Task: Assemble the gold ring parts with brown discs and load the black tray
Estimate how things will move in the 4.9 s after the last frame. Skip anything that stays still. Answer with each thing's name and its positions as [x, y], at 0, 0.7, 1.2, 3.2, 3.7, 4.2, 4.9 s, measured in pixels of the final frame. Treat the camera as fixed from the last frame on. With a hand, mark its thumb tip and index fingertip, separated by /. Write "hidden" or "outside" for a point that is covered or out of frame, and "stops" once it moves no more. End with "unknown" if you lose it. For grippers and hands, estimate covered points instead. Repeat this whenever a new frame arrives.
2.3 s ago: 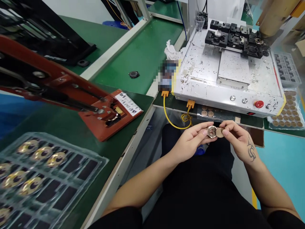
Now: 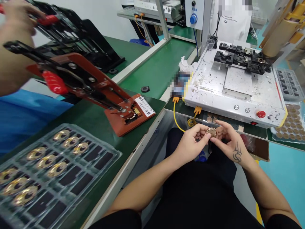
gold ring part: [212, 132] [201, 125] [174, 109] [128, 115] stops
gold ring part: [81, 148] [81, 148] [81, 148] [81, 148] [81, 148] [81, 148] [125, 123]
brown disc: [212, 132] [203, 124] [177, 108] hidden hidden hidden hidden
left hand: [213, 135]/[211, 133] [93, 80]/[70, 104] outside unknown
right hand: [212, 138]/[211, 127] [203, 130]/[201, 119] [172, 113]/[173, 106] unknown

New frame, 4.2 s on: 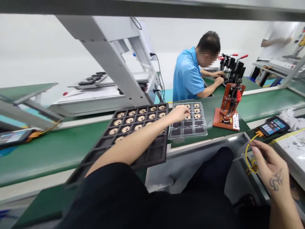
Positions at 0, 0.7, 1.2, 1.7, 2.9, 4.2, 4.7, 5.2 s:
gold ring part: hidden hidden hidden outside outside [291, 197] [288, 196] [300, 199]
gold ring part: [198, 116] [246, 128] outside hidden outside outside stops
left hand: [189, 115]/[188, 116] [239, 126]/[238, 127] outside outside outside [277, 195]/[285, 195] [272, 194]/[281, 196] [284, 202]/[292, 199]
right hand: [253, 151]/[252, 144] [270, 160]/[268, 154] outside unknown

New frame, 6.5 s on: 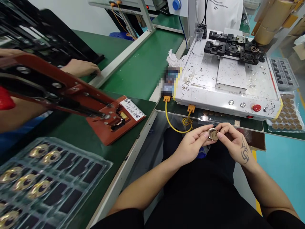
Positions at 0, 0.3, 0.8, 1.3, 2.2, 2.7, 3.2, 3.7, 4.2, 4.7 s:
gold ring part: [118, 122] [118, 122] [118, 122] [118, 122] [118, 122] [118, 122] [118, 122] [113, 118] [11, 158] outside
gold ring part: [213, 134] [213, 134] [213, 133] [210, 131] [191, 133] [153, 125] [130, 113] [112, 106] [106, 122] [108, 125]
brown disc: [213, 135] [213, 135] [213, 135] [210, 131] [192, 133] [161, 120] [138, 110] hidden hidden hidden
red-handled press lever: [6, 99] [6, 99] [6, 99] [6, 99] [6, 99] [29, 102] outside outside outside hidden
left hand: [211, 133]/[215, 126] [212, 134]/[216, 127] [214, 137]/[216, 127] [209, 136]/[205, 118] [193, 135]/[192, 134] [32, 102]/[42, 124] unknown
right hand: [218, 133]/[221, 138] [216, 133]/[218, 138] [216, 133]/[219, 139] [212, 133]/[213, 133] [194, 141]/[190, 126] [164, 129]/[157, 117] [135, 117]/[137, 108] [125, 116]/[125, 110] [115, 125]/[110, 119] unknown

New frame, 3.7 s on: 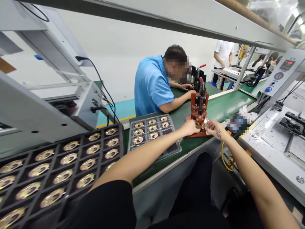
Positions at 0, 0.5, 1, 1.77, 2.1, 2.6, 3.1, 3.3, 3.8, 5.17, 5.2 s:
gold ring part: [199, 126] [178, 123] [183, 125] [196, 140] [177, 138] outside hidden hidden hidden hidden hidden
gold ring part: [206, 122] [198, 127] [200, 129] stops
gold ring part: [153, 135] [153, 135] [153, 135] [153, 135] [153, 135] [153, 135] [153, 135] [153, 135] [188, 133] outside outside
brown disc: hidden [178, 123] [183, 125] [196, 140] [176, 139] hidden hidden hidden hidden hidden hidden
red-handled press lever: [201, 80] [201, 80] [204, 74] [205, 106] stops
left hand: [201, 131]/[201, 127] [182, 129]/[179, 121] [187, 131]/[185, 122] [197, 147]/[197, 136] [175, 142]/[172, 137] outside [94, 160]/[94, 161] [150, 136]/[149, 137] [186, 132]/[185, 133] outside outside
right hand: [205, 129]/[206, 126] [198, 131]/[197, 126] [213, 67]/[199, 73] [200, 141]/[196, 137] [198, 152]/[194, 145] [210, 159]/[208, 156] [214, 163]/[212, 159] [217, 165]/[214, 161] [236, 163]/[229, 163] outside outside

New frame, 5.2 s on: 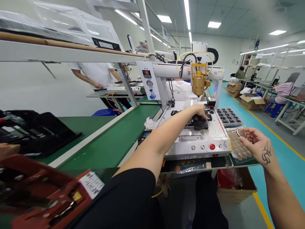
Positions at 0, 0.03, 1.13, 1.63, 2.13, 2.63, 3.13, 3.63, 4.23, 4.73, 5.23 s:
gold ring part: [206, 116] [207, 116] [167, 125] [172, 169] [178, 179] [176, 183] [182, 179] [175, 184] [172, 190] [173, 191] [175, 188]
gold ring part: [241, 133] [241, 132] [205, 118] [198, 114] stops
brown disc: hidden hidden hidden hidden hidden hidden [196, 175] [187, 179] [181, 187] [173, 192] [175, 188]
left hand: [208, 120]/[204, 117] [207, 120]/[204, 117] [169, 131]/[170, 124] [171, 174]/[173, 165] [178, 185]/[180, 177] [174, 191]/[177, 184] [183, 185]/[182, 176] [171, 183]/[177, 177] [168, 189]/[177, 180] [168, 191]/[177, 180] [172, 195]/[178, 182]
right hand: [237, 137]/[240, 130] [237, 135]/[240, 129] [202, 117]/[203, 118] [225, 142]/[229, 144] [182, 170]/[177, 171] [181, 184]/[180, 186] [195, 173]/[196, 171] [187, 176]/[191, 178] [182, 183]/[186, 189] [177, 187]/[181, 192] [178, 189]/[182, 192]

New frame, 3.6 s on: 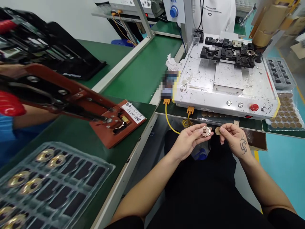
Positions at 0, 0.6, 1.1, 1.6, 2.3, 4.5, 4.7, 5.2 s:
gold ring part: [119, 127] [119, 127] [119, 127] [119, 127] [119, 127] [100, 128] [76, 138] outside
gold ring part: [206, 131] [204, 136] [203, 137] [204, 134] [197, 135] [69, 124] [77, 133] [53, 148]
brown disc: hidden hidden hidden hidden hidden hidden [91, 132] outside
brown disc: [218, 130] [213, 135] [207, 137] [207, 135] [202, 132] [121, 109] [121, 116] hidden
left hand: [205, 129]/[207, 125] [205, 135]/[209, 128] [205, 137]/[209, 129] [207, 140]/[208, 130] [202, 136]/[203, 133] [121, 126]/[118, 123] [105, 134]/[102, 131] outside
right hand: [220, 128]/[220, 130] [216, 133]/[218, 138] [211, 135]/[213, 139] [210, 136]/[213, 139] [203, 131]/[205, 134] [127, 119]/[126, 114] [122, 122]/[121, 117] [118, 121]/[121, 116]

